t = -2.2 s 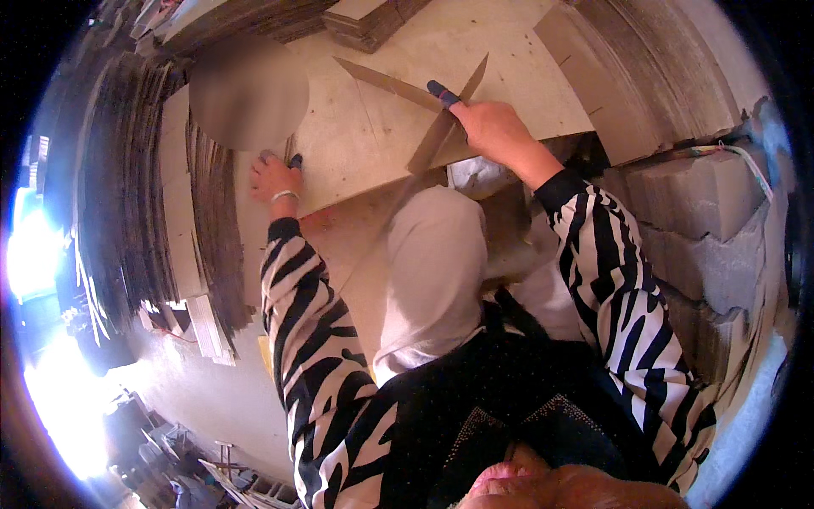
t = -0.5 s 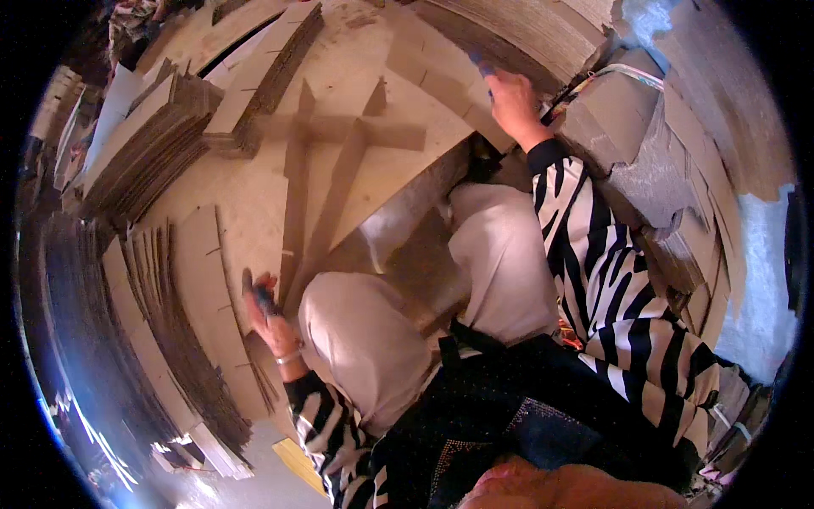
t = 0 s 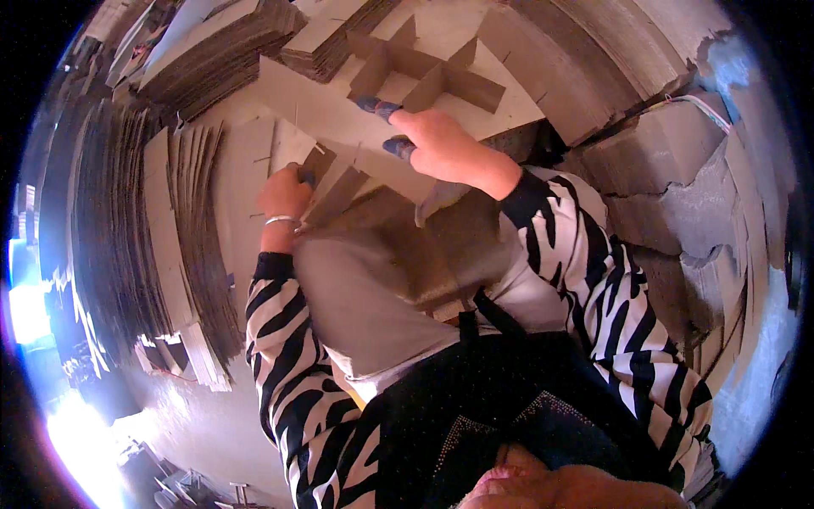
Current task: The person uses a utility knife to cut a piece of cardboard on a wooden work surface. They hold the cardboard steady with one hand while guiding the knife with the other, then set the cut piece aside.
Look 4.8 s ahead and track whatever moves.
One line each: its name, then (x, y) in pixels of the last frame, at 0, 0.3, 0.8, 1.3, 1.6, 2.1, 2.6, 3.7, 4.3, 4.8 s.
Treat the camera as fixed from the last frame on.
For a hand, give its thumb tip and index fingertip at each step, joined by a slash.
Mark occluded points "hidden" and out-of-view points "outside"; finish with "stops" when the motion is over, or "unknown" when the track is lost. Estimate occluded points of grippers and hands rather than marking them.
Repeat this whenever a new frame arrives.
cardboard divider grid: (397, 92) (392, 91) (383, 111) (382, 116) (382, 118) (396, 107) (377, 120) (377, 126) (384, 120) (415, 97)
short slotted cardboard strip: (343, 123) (348, 137) (342, 139) (352, 145) (351, 145) (379, 161) (353, 181) (360, 175) (360, 175) hidden
short slotted cardboard strip: hidden hidden hidden hidden hidden hidden (533, 59) (380, 95) (380, 99) hidden
left hand: (300, 179)/(296, 172) (302, 166)/(299, 164) (354, 173)/(355, 160) (362, 185)/(367, 171) (363, 186)/(367, 176) (324, 140)/(315, 119) (322, 147)/(317, 124) (320, 140)/(317, 133) (321, 134)/(313, 129) (404, 156)/(395, 112)
right hand: (404, 143)/(401, 129) (407, 140)/(400, 123) (405, 159)/(394, 150) (423, 172)/(409, 163) (422, 177)/(407, 168) (441, 150)/(436, 125) (575, 73)/(572, 59) (454, 126)/(435, 113) (458, 126)/(443, 116) (431, 116)/(420, 112)

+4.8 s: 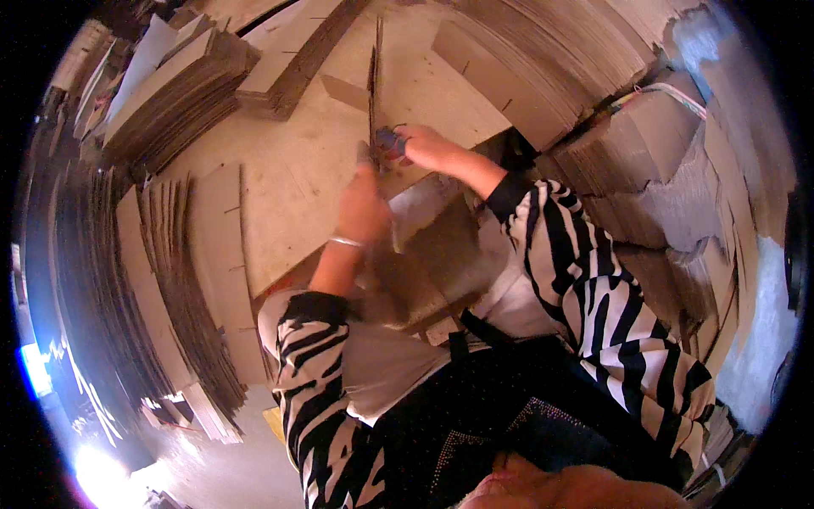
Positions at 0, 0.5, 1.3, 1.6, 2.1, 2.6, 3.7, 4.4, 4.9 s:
cardboard divider grid: (374, 127) (93, 261) hidden hidden hidden hidden hidden hidden hidden
bundle of cardboard strips: hidden hidden hidden hidden hidden hidden outside (564, 1) outside
left hand: (370, 194)/(355, 150) (136, 331)/(110, 295) (157, 282)/(150, 279) (160, 291)/(147, 275) (247, 266)/(227, 233) (248, 270)/(228, 232) (251, 250)/(228, 222) (248, 248)/(221, 221) (249, 257)/(243, 247)
right hand: (392, 147)/(381, 144) (405, 127)/(394, 128) (381, 170)/(374, 153) (409, 113)/(394, 78) (594, 35)/(586, 6) (596, 29)/(576, 20) (601, 36)/(585, 10) (597, 12)/outside (590, 7)/outside

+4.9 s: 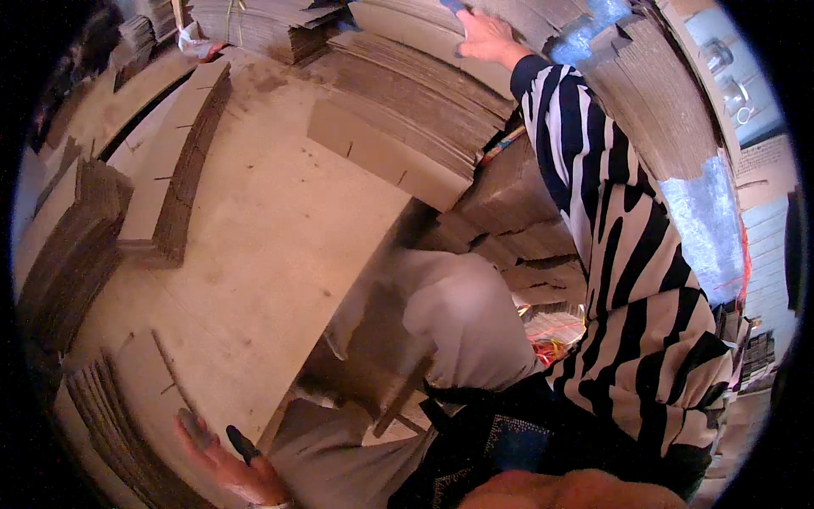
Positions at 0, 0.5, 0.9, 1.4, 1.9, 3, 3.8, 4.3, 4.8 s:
bundle of cardboard strips: (426, 32) (349, 257) (355, 241) (384, 187) (393, 171) (370, 232) stops
cardboard divider grid: hidden hidden hidden hidden hidden hidden hidden (363, 161) (221, 278)
left hand: (226, 437)/(215, 430) (215, 370)/(181, 337) (303, 287)/(296, 268) (384, 237)/(358, 212) (409, 249)/(392, 220) (410, 275)/(393, 237) (302, 332)/(276, 313) outside outside
right hand: (465, 46)/(461, 19) (368, 197)/(322, 208) (354, 204)/(335, 188) (396, 155)/(390, 146) (391, 175)/(398, 160) (440, 77)/(441, 55) (374, 213)/(369, 189) (395, 194)/(391, 173) (300, 268)/(290, 255)

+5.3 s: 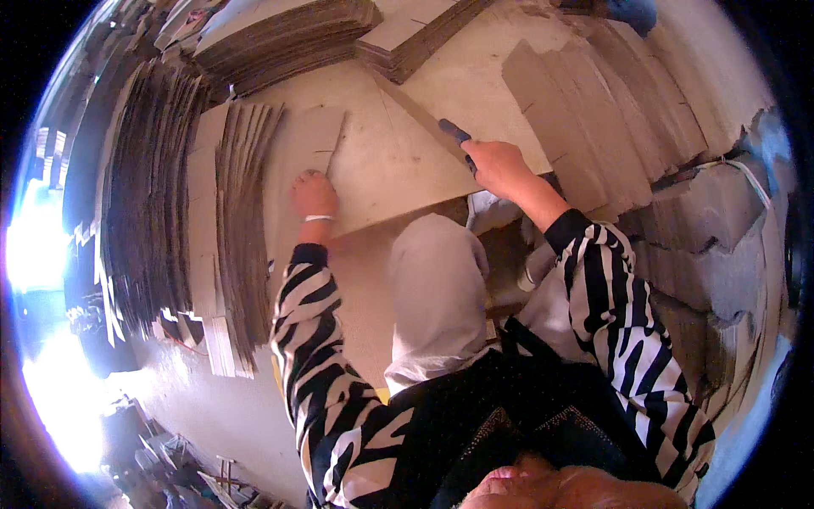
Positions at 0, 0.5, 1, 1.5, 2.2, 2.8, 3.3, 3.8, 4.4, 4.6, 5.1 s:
cardboard divider grid: (426, 117) (395, 114) (392, 141) (438, 148) (392, 155) (422, 135) (415, 148) (415, 148) (431, 123) (423, 121) (415, 121)
long slotted cardboard strip: (305, 172) (311, 171) (390, 186) (432, 183) (418, 198) (436, 173) (431, 174) (431, 174) hidden hidden hidden
long slotted cardboard strip: hidden hidden (314, 200) (317, 198) (358, 187) (383, 164) (376, 170) (376, 170) hidden hidden hidden
short slotted cardboard strip: hidden hidden hidden hidden hidden hidden (579, 126) (575, 117) (408, 157) (406, 166) (385, 162)
left hand: (323, 184)/(316, 176) (315, 172)/(311, 165) (384, 172)/(388, 176) (359, 188)/(343, 170) (340, 187)/(341, 178) (337, 184)/(350, 178) (305, 199)/(312, 188) (348, 212)/(319, 201) (352, 190)/(353, 179) (337, 184)/(336, 172) (339, 184)/(338, 176)
right hand: (480, 162)/(472, 151) (456, 160)/(450, 152) (453, 169)/(438, 158) (482, 163)/(467, 147) (456, 173)/(438, 164) (489, 127)/(482, 115) (597, 183)/(606, 152) (626, 148)/(632, 137) (477, 195)/(477, 173) (481, 191)/(480, 166) (446, 178)/(443, 163)

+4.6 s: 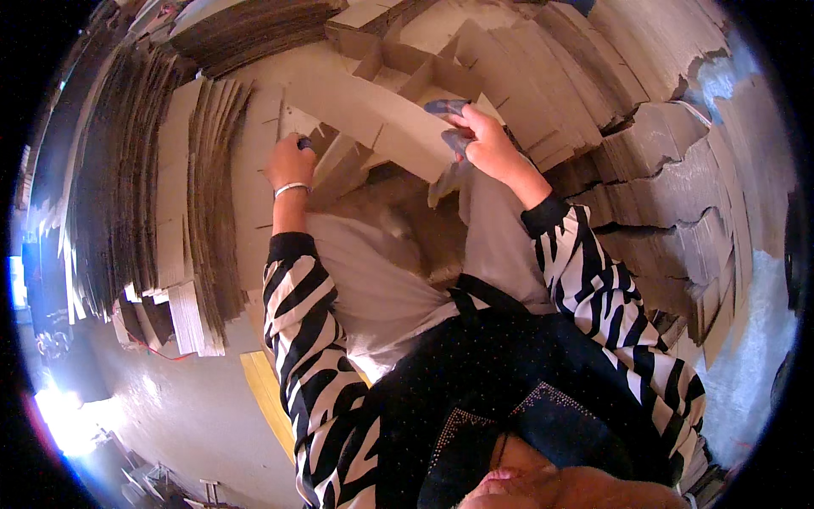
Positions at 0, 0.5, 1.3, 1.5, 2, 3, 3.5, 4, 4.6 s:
cardboard divider grid: (388, 79) (381, 80) (377, 104) (376, 104) (381, 104) (382, 101) (377, 111) (377, 109) (363, 125)
short slotted cardboard strip: (371, 120) (352, 118) (340, 127) (341, 127) (345, 129) (363, 155) (351, 172) stops
short slotted cardboard strip: hidden hidden hidden hidden hidden (519, 89) (537, 52) (536, 52) (392, 73)
left hand: (302, 150)/(301, 141) (304, 151)/(303, 145) (349, 177)/(347, 168) (349, 175)/(347, 168) (318, 158)/(312, 144) (334, 127)/(323, 119) (311, 140)/(309, 136) (316, 137)/(313, 132) (316, 135)/(314, 130)
right hand: (443, 134)/(440, 114) (410, 125)/(407, 113) (406, 142)/(389, 131) (412, 147)/(394, 135) (427, 165)/(409, 154) (571, 121)/(570, 100) (572, 81)/(579, 85) (583, 86)/(587, 83) (470, 94)/(464, 80)

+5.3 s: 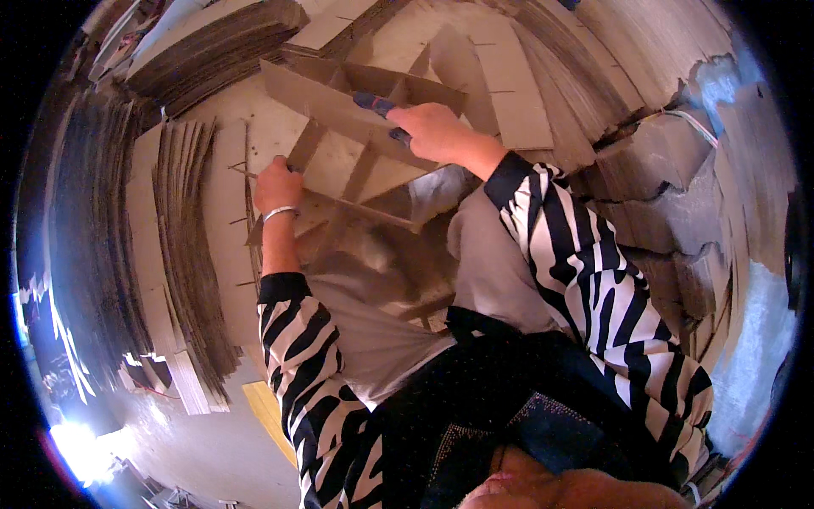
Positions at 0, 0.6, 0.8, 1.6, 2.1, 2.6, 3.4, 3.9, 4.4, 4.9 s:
cardboard divider grid: (346, 146) (340, 146) (344, 138) (221, 199) (147, 240) (140, 249) stops
short slotted cardboard strip: (350, 115) (352, 133) (358, 132) hidden hidden hidden hidden hidden hidden hidden
short slotted cardboard strip: hidden hidden hidden (517, 71) (521, 70) (520, 53) (330, 114) (307, 138) (304, 135) (354, 123)
long slotted cardboard strip: hidden hidden hidden hidden (237, 230) (234, 206) (250, 195) (315, 178) (333, 185) (376, 178)
long slotted cardboard strip: hidden hidden hidden hidden hidden hidden hidden (328, 131) (319, 166) (322, 188)
left hand: (289, 173)/(286, 167) (261, 172)/(251, 164) (284, 188)/(274, 183) (208, 237)/(183, 192) (171, 298)/(156, 280) (245, 202)/(226, 191) (248, 188)/(245, 182) (299, 181)/(303, 171) (310, 174)/(313, 168) (347, 195)/(335, 173)
right hand: (412, 135)/(396, 124) (422, 134)/(414, 122) (435, 105)/(438, 100) (563, 112)/(567, 96) (566, 107)/(567, 98) (568, 91)/(568, 89) (402, 147)/(395, 141) (381, 159)/(368, 155) (395, 157)/(379, 150) (419, 150)/(407, 138)

